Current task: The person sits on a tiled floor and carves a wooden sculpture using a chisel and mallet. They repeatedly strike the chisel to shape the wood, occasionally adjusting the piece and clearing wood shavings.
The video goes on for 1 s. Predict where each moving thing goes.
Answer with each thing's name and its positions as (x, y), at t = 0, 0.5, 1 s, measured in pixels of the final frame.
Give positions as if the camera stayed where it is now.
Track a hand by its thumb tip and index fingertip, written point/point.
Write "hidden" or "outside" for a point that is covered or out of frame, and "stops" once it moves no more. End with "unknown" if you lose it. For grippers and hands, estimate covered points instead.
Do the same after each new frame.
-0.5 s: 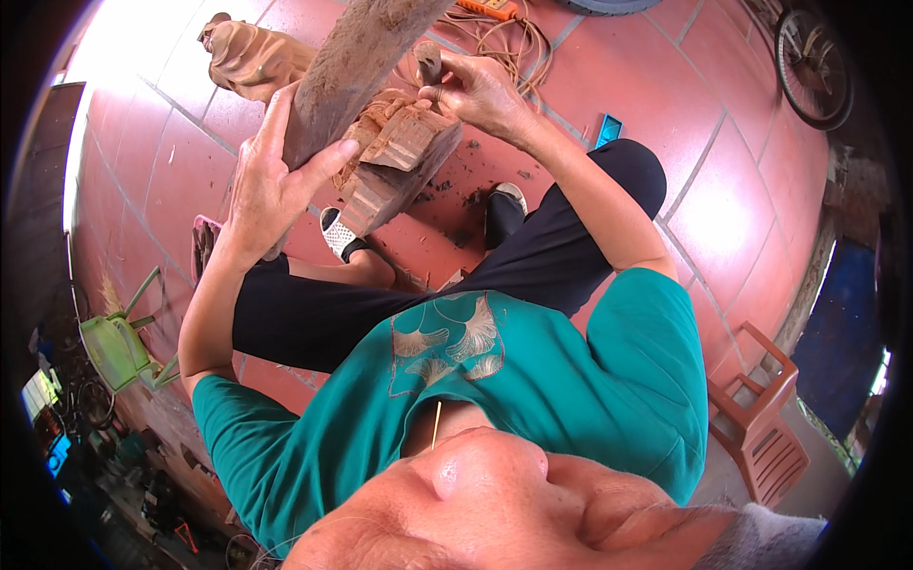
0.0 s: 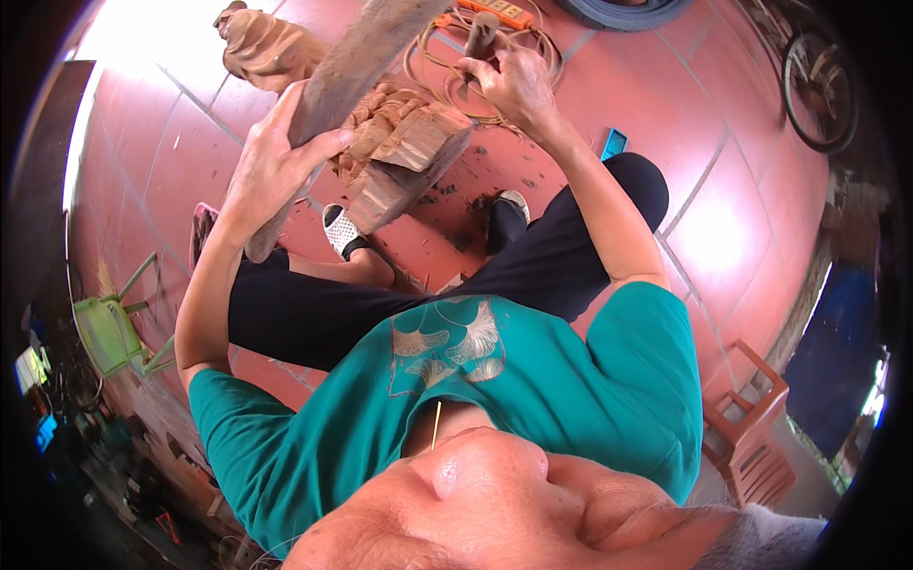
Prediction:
wooden club mallet: (337, 88) (337, 102) (314, 66)
carving chisel: (478, 43) (461, 57) hidden
left hand: (348, 132)/(326, 84) (371, 119)/(372, 93) (347, 81)/(350, 46)
right hand: (465, 62)/(482, 53) (450, 72)/(449, 55) (366, 93)/(363, 77)

